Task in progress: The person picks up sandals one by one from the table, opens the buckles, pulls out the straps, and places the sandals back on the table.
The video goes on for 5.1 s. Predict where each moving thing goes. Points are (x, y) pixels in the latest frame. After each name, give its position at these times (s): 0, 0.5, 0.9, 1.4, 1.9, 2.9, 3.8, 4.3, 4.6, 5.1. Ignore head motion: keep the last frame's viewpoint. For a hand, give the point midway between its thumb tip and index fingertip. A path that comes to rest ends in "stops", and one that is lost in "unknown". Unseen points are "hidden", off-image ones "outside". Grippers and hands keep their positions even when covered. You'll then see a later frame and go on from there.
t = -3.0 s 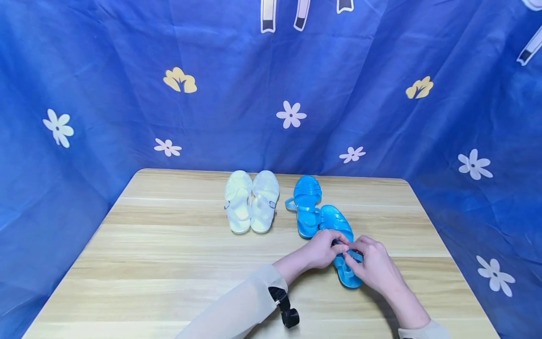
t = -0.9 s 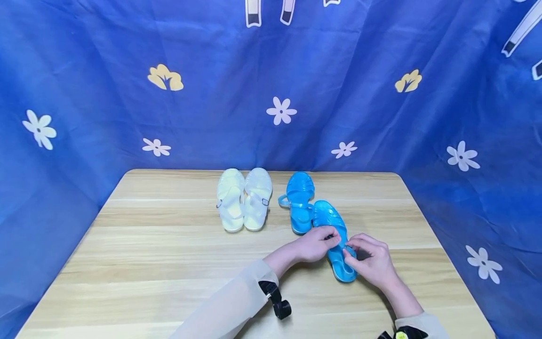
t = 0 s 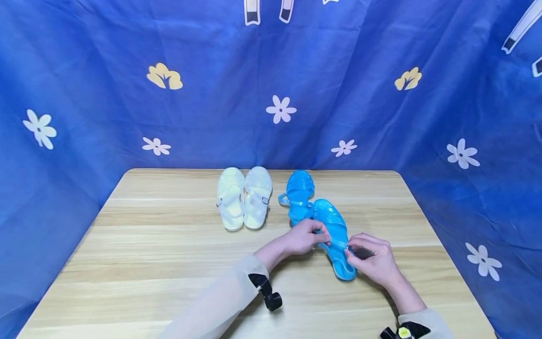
blue jelly sandal: (335, 238) (336, 239) (335, 239) (336, 239) (335, 239) (341, 221) (334, 206) (329, 202) stops
left hand: (316, 240) (311, 233) (313, 234) (319, 254) (323, 253) (327, 232) (318, 215) (314, 211) (314, 214) (313, 216)
right hand: (334, 252) (336, 252) (332, 248) (340, 250) (339, 256) (342, 237) (335, 219) (330, 214) stops

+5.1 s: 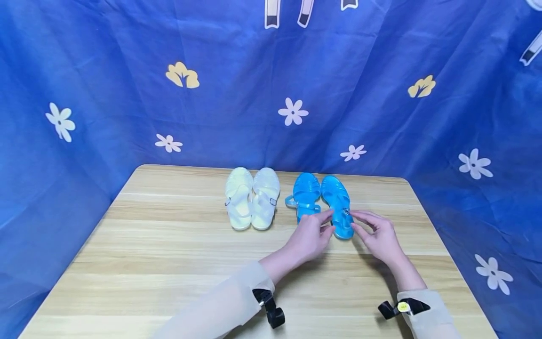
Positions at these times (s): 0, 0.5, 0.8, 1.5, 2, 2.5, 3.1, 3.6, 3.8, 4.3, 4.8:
white jelly sandal: (265, 199) (265, 199) (265, 199) (265, 199) (264, 198) (265, 203) (264, 209) (265, 211) (264, 214) (265, 222) (265, 231)
left hand: (321, 219) (289, 214) (266, 209) (247, 211) (249, 213) (250, 220) (248, 227) (249, 229) (248, 232) (246, 244) (247, 255)
right hand: (338, 220) (316, 218) (298, 218) (261, 215) (252, 213) (253, 221) (253, 228) (254, 230) (254, 234) (252, 247) (255, 258)

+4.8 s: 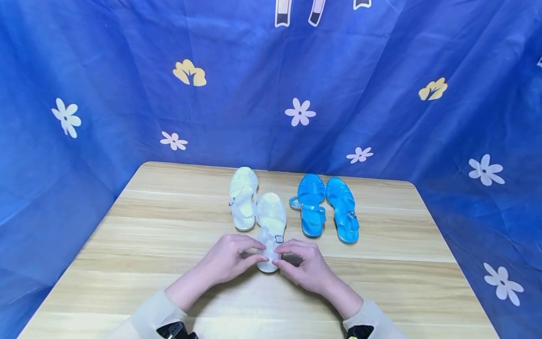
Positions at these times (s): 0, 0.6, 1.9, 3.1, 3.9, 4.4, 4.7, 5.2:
left hand: (251, 256) (253, 269) (267, 252) stops
right hand: (260, 259) (262, 271) (272, 250) (273, 251) (271, 250) (267, 252) stops

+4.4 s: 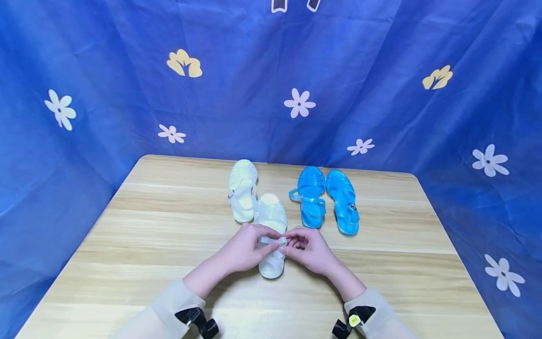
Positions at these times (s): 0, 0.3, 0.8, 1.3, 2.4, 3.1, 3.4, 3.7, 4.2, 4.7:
left hand: (266, 243) (267, 242) (270, 244) (268, 244) (258, 243) (263, 244) (258, 242) (262, 244) (262, 245) (253, 239)

